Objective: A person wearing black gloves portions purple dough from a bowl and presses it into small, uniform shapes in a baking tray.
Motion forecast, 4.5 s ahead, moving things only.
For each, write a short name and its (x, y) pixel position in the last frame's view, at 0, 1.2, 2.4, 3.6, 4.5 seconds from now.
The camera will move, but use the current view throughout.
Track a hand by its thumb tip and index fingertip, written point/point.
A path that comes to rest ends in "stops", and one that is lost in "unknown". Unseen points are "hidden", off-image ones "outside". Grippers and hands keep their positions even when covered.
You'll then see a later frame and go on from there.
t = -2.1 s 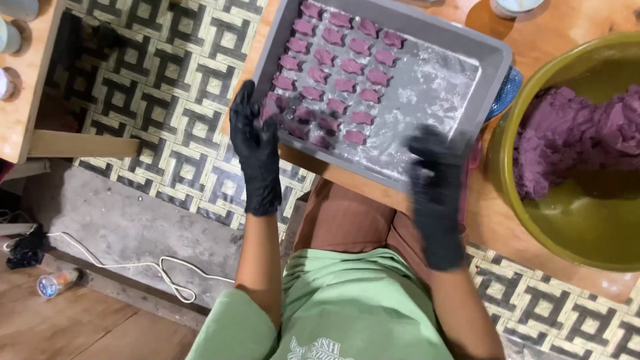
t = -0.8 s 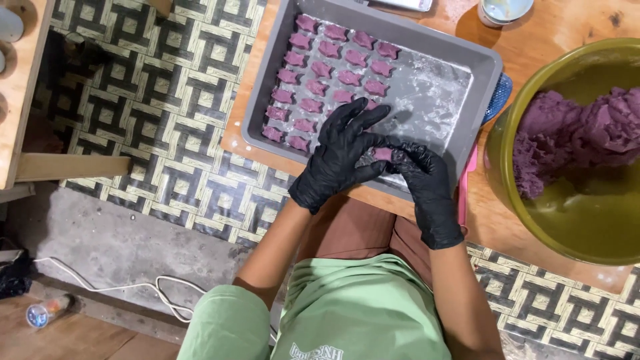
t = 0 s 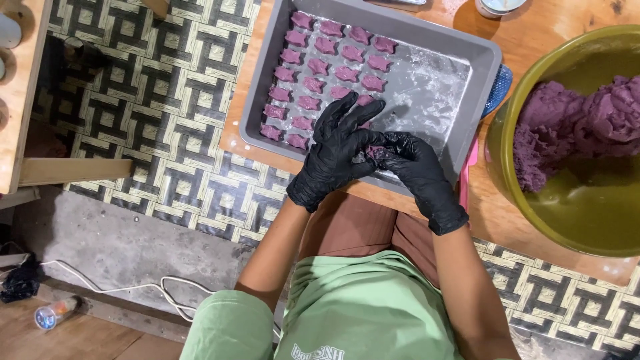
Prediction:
small metal cookie cutter: (376, 152) (377, 150) (378, 151) (378, 152) (290, 105)
small shaped purple dough piece: (376, 152) (379, 150) (377, 150) (377, 152) (343, 159)
left hand: (381, 160)/(390, 135) (383, 161)/(389, 130) (377, 157)/(385, 129) (385, 162)/(389, 131) (314, 102)/(282, 78)
right hand: (373, 148)/(374, 138) (382, 141)/(379, 135) (395, 141)/(384, 135) (400, 117)/(380, 124) (342, 160)/(350, 141)

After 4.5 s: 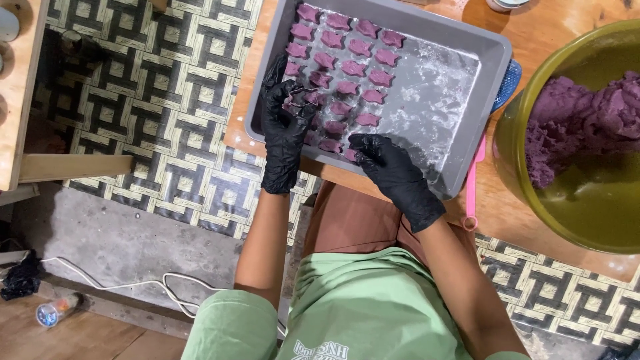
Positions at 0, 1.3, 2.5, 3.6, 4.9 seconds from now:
small metal cookie cutter: (299, 99) (301, 97) (301, 98) (282, 93) (479, 136)
left hand: (323, 96)/(291, 72) (325, 99)/(295, 74) (324, 99)/(290, 72) (296, 94)/(274, 68) (494, 145)/(484, 119)
right hand: (350, 155)/(358, 137) (370, 151)/(376, 129) (367, 147)/(369, 130) (460, 161)/(456, 135) (505, 129)/(502, 110)

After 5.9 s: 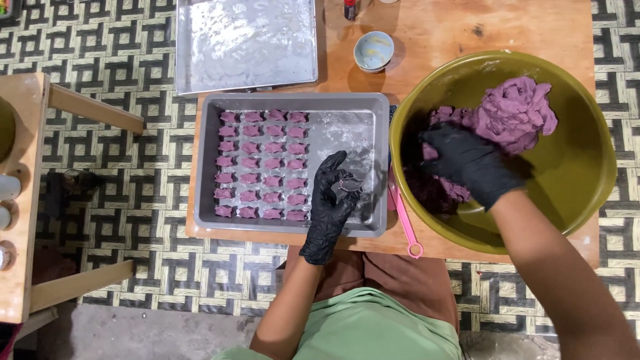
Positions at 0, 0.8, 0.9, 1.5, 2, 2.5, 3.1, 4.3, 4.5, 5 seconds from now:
handful of purple dough: (432, 150) (462, 133) (461, 129) (444, 116) (463, 127) (435, 120) (455, 142) (460, 136) (438, 129) (484, 122)
right hand: (417, 165)/(418, 136) (441, 143)/(434, 121) (445, 128)/(433, 116) (459, 105)/(446, 103) (464, 104)/(449, 99) (440, 124)/(436, 112) (446, 154)/(441, 119) (459, 107)/(456, 144) (434, 133)/(430, 142) (507, 85)/(463, 104)

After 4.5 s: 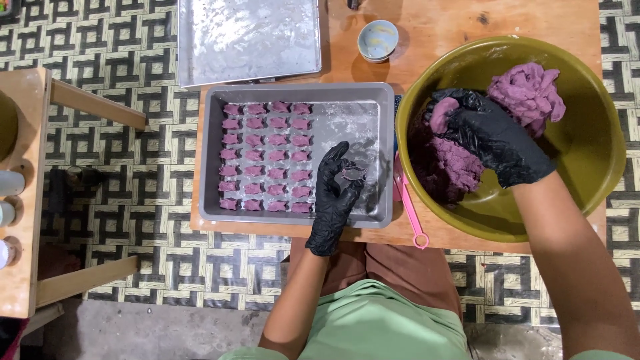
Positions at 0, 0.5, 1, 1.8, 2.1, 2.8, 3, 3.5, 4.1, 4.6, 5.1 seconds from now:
handful of purple dough: (444, 114) (491, 107) (453, 96) (464, 99) (482, 96) (449, 100) (450, 103) (482, 105) (477, 124) (462, 110) (484, 119)
right hand: (440, 119)/(437, 127) (515, 68)/(469, 90) (461, 89)/(459, 100) (483, 82)/(469, 113) (486, 73)/(483, 100) (447, 108)/(445, 113) (447, 94)/(456, 120) (484, 77)/(471, 85) (465, 91)/(472, 112) (455, 100)/(441, 102) (486, 81)/(476, 105)

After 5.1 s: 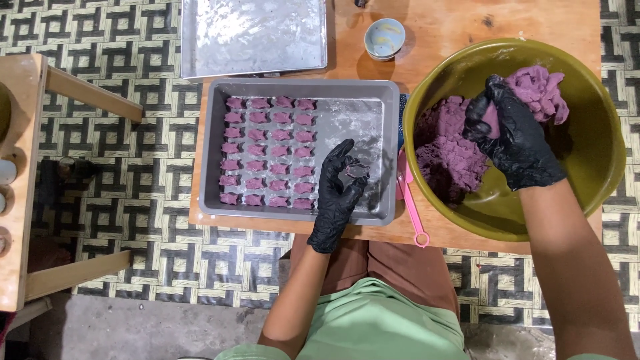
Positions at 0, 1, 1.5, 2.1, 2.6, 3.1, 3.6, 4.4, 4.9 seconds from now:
small metal cookie cutter: (357, 171) (359, 170) (357, 169) (357, 166) (360, 168) (359, 168) (359, 168) (359, 169) (452, 122)
handful of purple dough: (490, 119) (488, 95) (489, 100) (477, 92) (481, 88) (493, 93) (496, 96) (490, 84) (457, 104)
left hand: (362, 178)/(349, 149) (363, 179)/(350, 145) (363, 177)/(351, 151) (362, 173)/(350, 147) (368, 175)/(353, 147) (370, 176)/(353, 149) (365, 176)/(352, 146) (364, 177)/(353, 149) (465, 136)/(456, 105)
right hand: (493, 81)/(482, 105) (513, 73)/(502, 87) (493, 81)/(485, 86) (476, 92)/(467, 79) (471, 94)/(472, 77) (475, 88)/(485, 77) (496, 79)/(482, 95) (490, 83)/(489, 63) (485, 82)/(461, 91)

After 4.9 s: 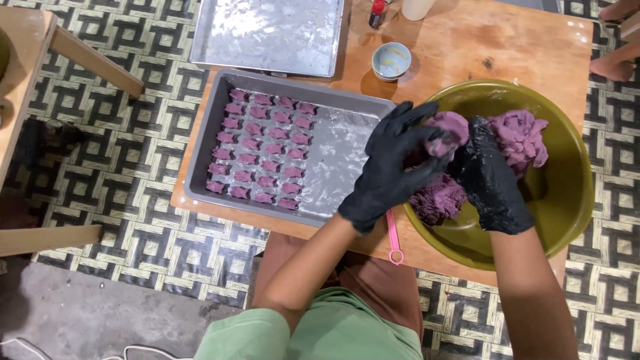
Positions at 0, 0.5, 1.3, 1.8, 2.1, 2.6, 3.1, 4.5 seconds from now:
small metal cookie cutter: (438, 146) (450, 131) (451, 133) (454, 134) (455, 133) (453, 135) (461, 133) (453, 135)
handful of purple dough: (446, 133) (444, 131) (451, 128) (455, 129) (456, 129) (456, 130) (474, 124) (465, 127)
left hand: (448, 161)/(443, 130) (447, 130)/(435, 100) (450, 140)/(449, 115) (452, 140)/(455, 119) (453, 140)/(456, 119) (455, 143)/(453, 123) (467, 138)/(469, 113) (449, 148)/(447, 120)
right hand: (474, 116)/(452, 121) (480, 111)/(447, 120) (480, 105)/(443, 111) (484, 112)/(444, 112) (487, 115)/(445, 113) (488, 117)/(444, 112) (478, 131)/(474, 112) (456, 145)/(454, 109)

